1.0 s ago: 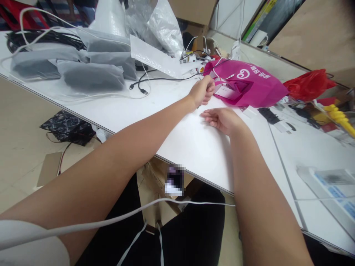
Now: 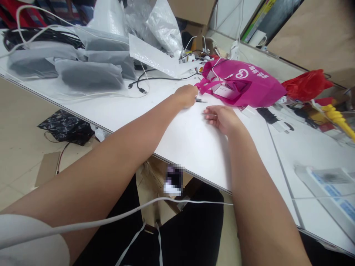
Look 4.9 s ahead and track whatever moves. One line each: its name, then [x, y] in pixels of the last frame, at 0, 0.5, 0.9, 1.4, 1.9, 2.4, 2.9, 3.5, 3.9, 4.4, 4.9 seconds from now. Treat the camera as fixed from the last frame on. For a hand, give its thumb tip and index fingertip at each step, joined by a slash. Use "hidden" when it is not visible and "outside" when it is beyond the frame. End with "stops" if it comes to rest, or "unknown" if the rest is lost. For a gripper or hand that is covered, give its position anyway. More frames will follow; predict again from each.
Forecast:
slim dark pen: [199, 100] [206, 103] [217, 102] [215, 103] [227, 107] [224, 102] [223, 100] [220, 96] [220, 98] [218, 97] [219, 94]
short gray pen cap: hidden hidden hidden hidden [208, 108] [209, 116] stops
left hand: [194, 102]/[196, 99] [199, 109]/[206, 106] [210, 107]/[212, 108] [213, 104]/[213, 108] [206, 109]/[205, 111] [211, 106]/[209, 112] [216, 104]/[214, 109] [220, 99]/[219, 103] [219, 99]/[219, 104] [220, 101]/[220, 102] [220, 95]/[216, 105]
right hand: [208, 110]/[207, 108] [209, 110]/[210, 108] [224, 101]/[221, 102] [220, 100]/[220, 102] [235, 96]/[230, 102] [234, 92]/[228, 97] [231, 88]/[226, 97] [220, 91]/[217, 98] stops

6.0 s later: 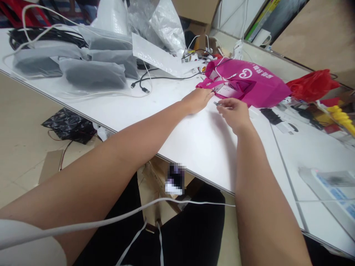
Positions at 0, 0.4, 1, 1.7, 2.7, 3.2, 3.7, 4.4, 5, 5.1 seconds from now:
slim dark pen: [213, 91] [223, 98] [226, 100] [233, 100] [225, 98] [219, 100] [220, 97] [222, 100] stops
short gray pen cap: [219, 104] [227, 115] [227, 115] [227, 113] hidden hidden hidden hidden hidden hidden
left hand: [215, 92]/[211, 99] [219, 98]/[215, 106] [220, 103]/[215, 110] [222, 106]/[215, 115] [220, 103]/[216, 112] [220, 103]/[219, 109] [222, 101]/[221, 109] [223, 103]/[222, 107] [223, 105]/[222, 106] [223, 103]/[221, 109]
right hand: [216, 108]/[218, 104] [227, 101]/[236, 96] [237, 98]/[243, 98] [243, 86]/[239, 98] [224, 89]/[228, 98] [218, 92]/[223, 101] [219, 90]/[224, 102] [222, 91]/[225, 103] [220, 92]/[222, 103] [222, 92]/[223, 101]

